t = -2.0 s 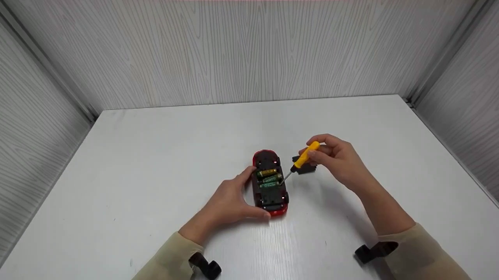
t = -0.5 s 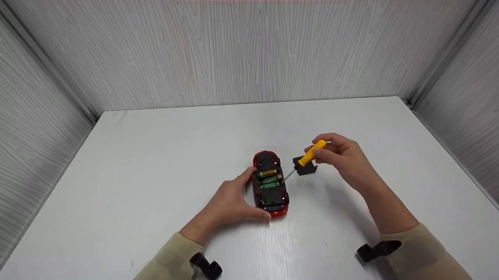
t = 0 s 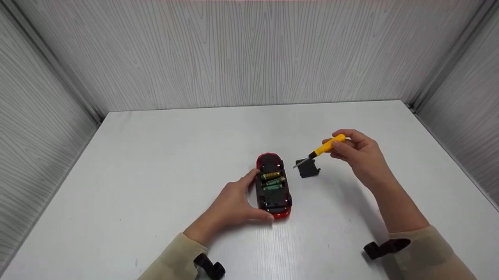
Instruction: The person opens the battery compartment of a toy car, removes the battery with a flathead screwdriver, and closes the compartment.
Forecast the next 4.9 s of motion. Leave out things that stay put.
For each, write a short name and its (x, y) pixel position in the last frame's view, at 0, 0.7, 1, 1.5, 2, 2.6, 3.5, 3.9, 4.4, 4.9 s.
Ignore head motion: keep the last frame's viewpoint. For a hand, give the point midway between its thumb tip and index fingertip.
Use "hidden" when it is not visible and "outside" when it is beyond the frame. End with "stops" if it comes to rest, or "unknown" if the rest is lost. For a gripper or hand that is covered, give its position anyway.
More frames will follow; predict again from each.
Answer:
yellow-handled screwdriver: (320, 150) (337, 141) (338, 142) (333, 145) (329, 148) stops
left hand: (263, 188) (264, 187) (263, 187) (264, 187) (263, 188) (263, 187) (262, 196) (264, 211) (262, 217) (257, 211)
right hand: (328, 137) (344, 131) (346, 133) (342, 141) (337, 147) (336, 148) (294, 161) (287, 164) (285, 166) (290, 170)

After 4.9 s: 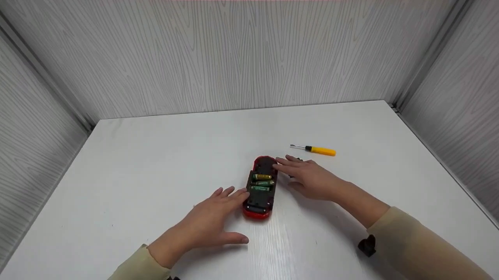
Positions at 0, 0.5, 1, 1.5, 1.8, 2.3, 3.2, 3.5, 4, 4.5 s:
gold AA battery: (263, 177) (263, 177) (263, 177) (263, 177) (263, 177) (263, 177) (263, 177) (263, 177) (257, 188) (257, 189)
left hand: (246, 212) (241, 206) (240, 199) (241, 191) stops
right hand: (278, 171) (284, 179) (288, 189) (288, 196) (288, 197) (287, 197) (264, 176) (263, 179) (262, 183) (262, 184)

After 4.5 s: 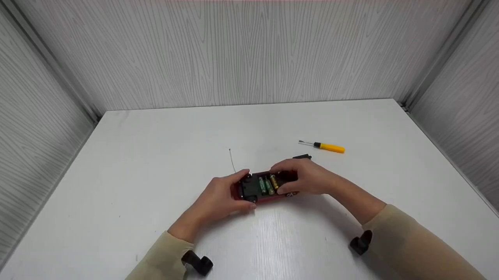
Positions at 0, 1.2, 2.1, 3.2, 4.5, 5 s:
gold AA battery: (274, 182) (277, 174) (325, 163) (326, 165) hidden (323, 164)
right hand: (271, 179) (274, 169) (321, 158) (321, 160) (285, 170) (269, 182)

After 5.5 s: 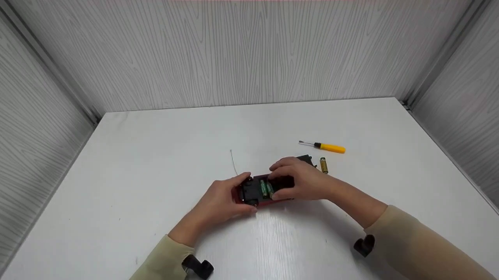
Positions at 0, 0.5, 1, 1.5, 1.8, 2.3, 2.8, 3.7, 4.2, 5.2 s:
green AA battery: (270, 189) (270, 189) (269, 189) (269, 189) (272, 182) (307, 159) (331, 158) (337, 165) (336, 168) (333, 168)
right hand: (268, 185) (266, 186) (265, 187) (265, 187) (269, 180) (303, 157) (326, 155) (332, 162) (330, 164) (328, 163)

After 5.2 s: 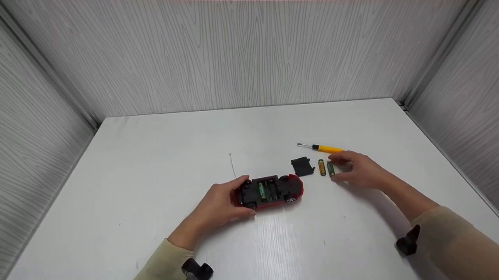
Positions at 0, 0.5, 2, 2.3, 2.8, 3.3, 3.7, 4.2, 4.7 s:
right hand: (326, 165) (326, 164) (266, 179) (261, 184) (260, 187) stops

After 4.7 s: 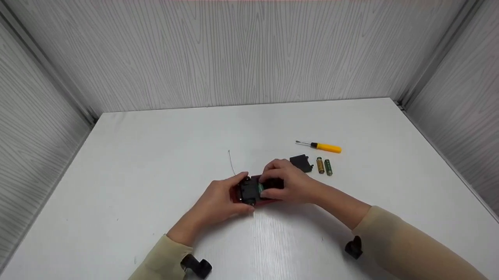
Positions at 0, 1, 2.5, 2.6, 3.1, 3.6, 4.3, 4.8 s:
green AA battery: (260, 188) (262, 189) (324, 159) (328, 160) (338, 164) stops
right hand: (258, 186) (258, 187) (319, 157) (323, 157) (333, 161) stops

